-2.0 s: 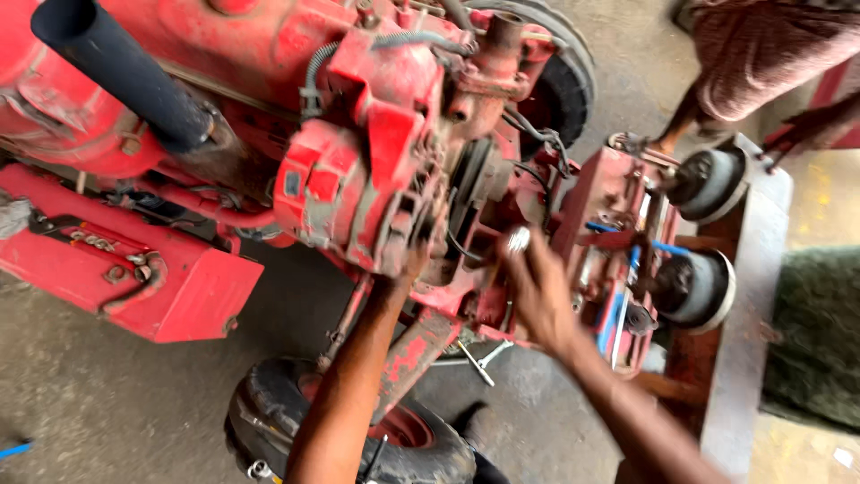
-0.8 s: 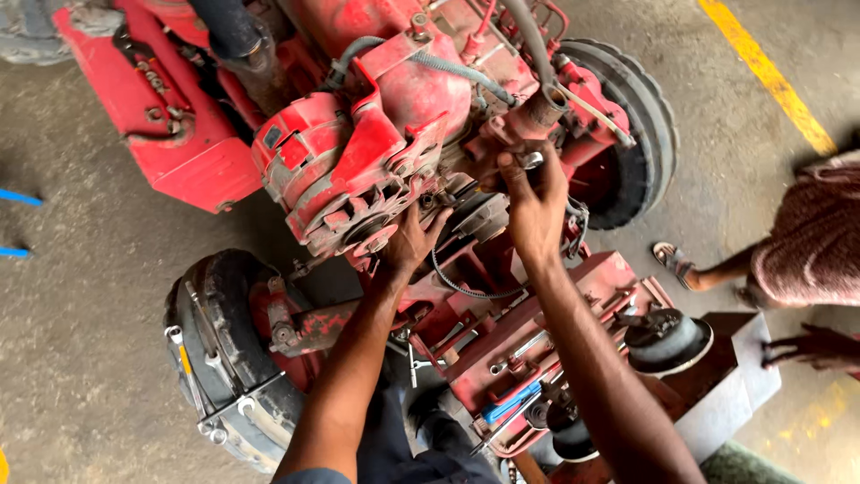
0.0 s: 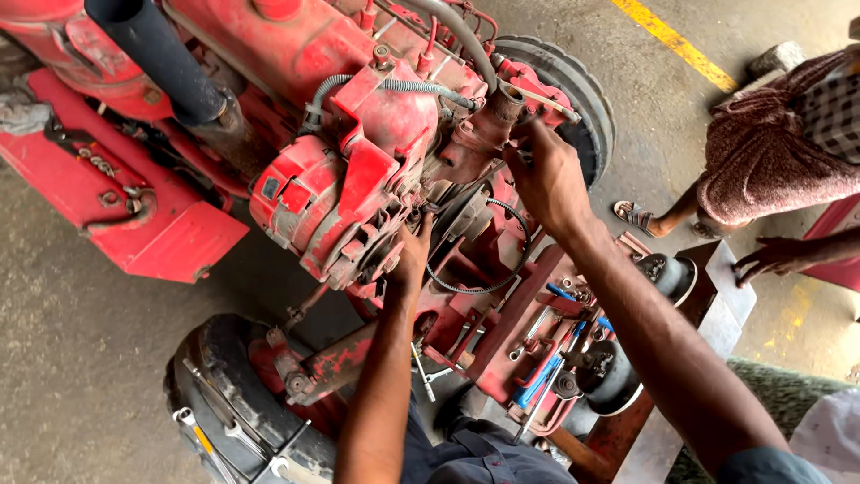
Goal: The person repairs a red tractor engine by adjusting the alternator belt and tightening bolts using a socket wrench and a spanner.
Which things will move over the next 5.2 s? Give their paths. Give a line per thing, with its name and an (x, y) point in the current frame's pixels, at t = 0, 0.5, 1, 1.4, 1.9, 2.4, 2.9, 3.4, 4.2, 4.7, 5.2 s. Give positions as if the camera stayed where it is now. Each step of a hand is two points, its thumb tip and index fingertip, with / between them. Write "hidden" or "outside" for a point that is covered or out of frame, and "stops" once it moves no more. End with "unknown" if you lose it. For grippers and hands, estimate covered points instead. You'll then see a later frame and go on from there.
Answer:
silver offset ring spanner: (477, 175) (460, 217) (420, 245) (470, 184) (416, 243) (477, 180) (417, 244) (449, 232) (403, 257) (408, 269) (390, 270)
left hand: (430, 215)/(394, 200) (433, 214)/(396, 198) (429, 222)/(408, 198) (423, 225)/(408, 206) (409, 232)/(411, 206) (426, 215)/(396, 203) (410, 232)/(420, 205) (428, 214)/(402, 198) (398, 251)/(388, 238) (423, 239)/(418, 239) (413, 252)/(405, 234)
right hand: (507, 153)/(513, 137) (471, 255)/(460, 216) (392, 284)/(383, 284) (499, 175)/(486, 173) (379, 294)/(387, 281) (522, 159)/(509, 161) (390, 301)/(389, 298) (454, 221)/(442, 233) (400, 248)/(396, 247) (407, 269)/(402, 262) (427, 202)/(436, 192)

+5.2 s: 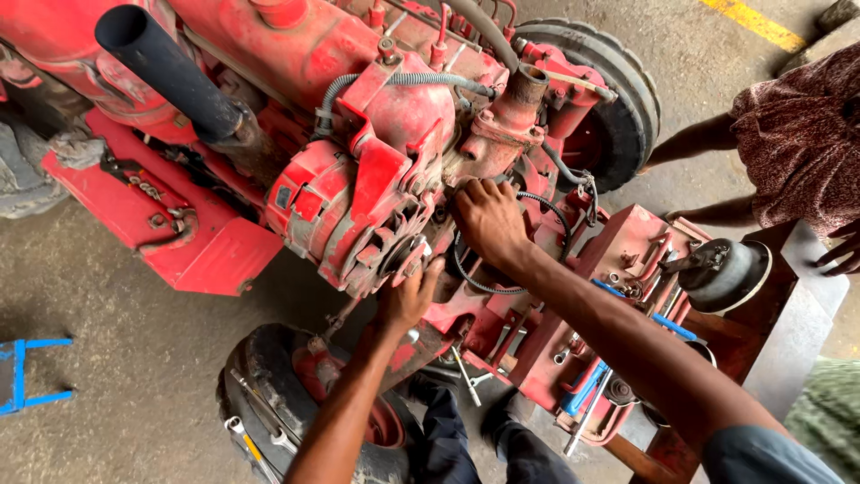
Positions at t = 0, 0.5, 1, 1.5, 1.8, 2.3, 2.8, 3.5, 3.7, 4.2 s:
silver offset ring spanner: (418, 282) (425, 269) (430, 262) (432, 264) (436, 264) (439, 262) (427, 271) (447, 259) (463, 243) (432, 264)
dark grey rag: hidden hidden hidden hidden hidden hidden hidden (461, 320) (487, 288) (409, 340)
left hand: (440, 263)/(431, 245) (440, 252)/(439, 240) (447, 251)/(436, 254) (448, 256)/(440, 245) (449, 256)/(442, 244) (451, 254)/(442, 245) (455, 251)/(448, 249) (451, 240)/(467, 249) (450, 205)/(473, 213) (415, 297)/(423, 318)
right hand: (451, 209)/(460, 199) (451, 213)/(458, 200) (454, 218)/(454, 206) (454, 219)/(456, 209) (457, 217)/(459, 209) (455, 215)/(456, 202) (457, 233)/(449, 243) (458, 224)/(452, 234) (483, 257)/(480, 265) (486, 206)/(516, 171)

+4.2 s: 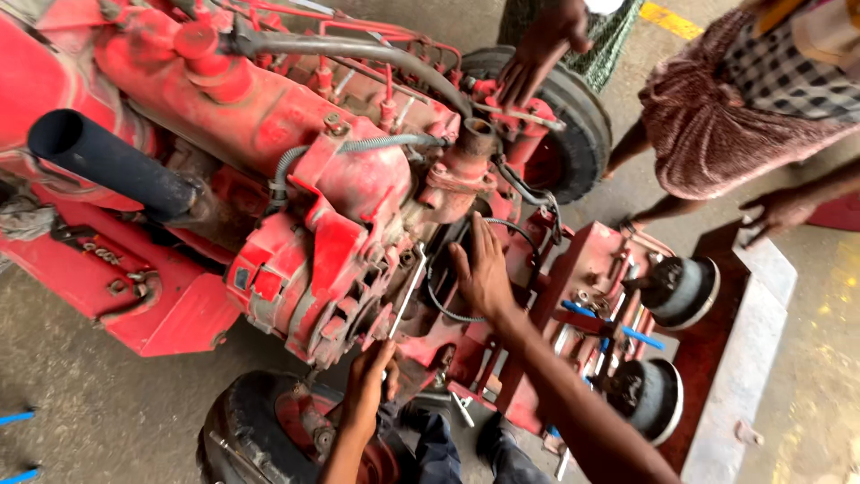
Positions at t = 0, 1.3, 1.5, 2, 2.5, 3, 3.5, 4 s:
silver offset ring spanner: (403, 307) (446, 233) (453, 231) (449, 234) (431, 283) (451, 226) (411, 297) (382, 327)
left hand: (389, 344)/(399, 363) (410, 274)/(379, 265) (430, 272)/(390, 262) (422, 255)/(395, 262) (406, 279)/(410, 253) (399, 287)/(424, 261) (397, 275)/(405, 250) (401, 291)/(380, 282)
right hand: (451, 244)/(477, 208) (445, 235)/(452, 241) (438, 240)/(441, 241) (465, 208)/(459, 218) (433, 293)/(421, 282) (471, 192)/(470, 201) (414, 340)/(418, 332) (387, 357)/(379, 321)

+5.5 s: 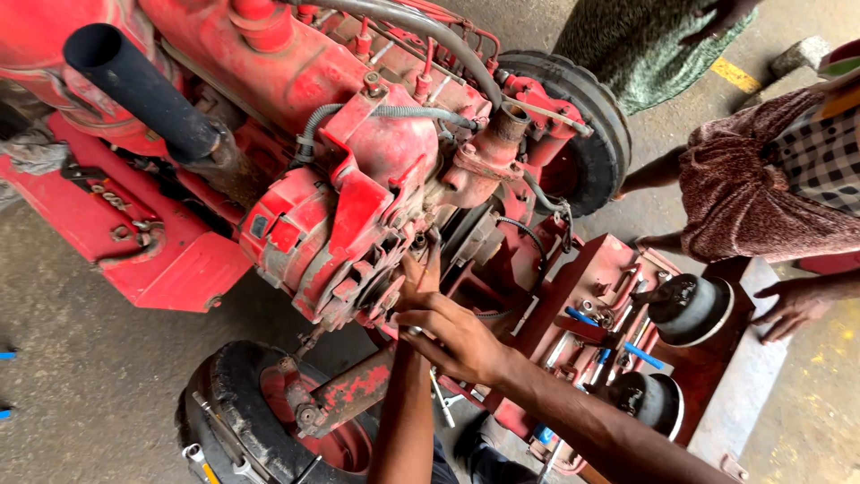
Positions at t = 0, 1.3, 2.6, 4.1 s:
silver offset ring spanner: (425, 280) (503, 216) (438, 304) (389, 331)
dark grey rag: hidden hidden (417, 366) (397, 382)
left hand: (422, 252)/(427, 229) (437, 241)/(401, 238) (405, 300)/(415, 293) (394, 353)/(397, 334)
right hand: (415, 340)/(415, 323) (528, 195)/(514, 205) (436, 357)/(419, 333) (441, 234)/(454, 229)

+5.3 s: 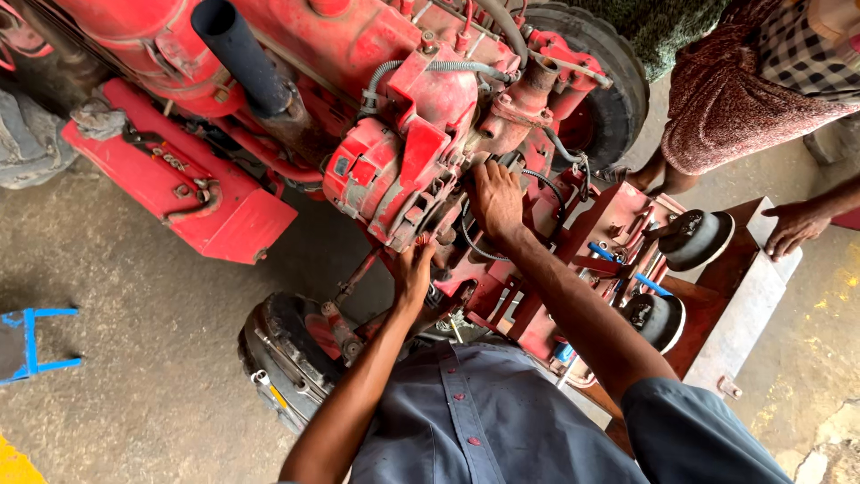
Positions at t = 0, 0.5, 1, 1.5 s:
silver offset ring spanner: (433, 255) (440, 272) (457, 263) (461, 262)
dark grey rag: (434, 293) (444, 291) (467, 282) (470, 282)
left hand: (432, 243)/(435, 245) (433, 237)/(437, 241) (446, 234)/(442, 225) (449, 232)/(432, 221)

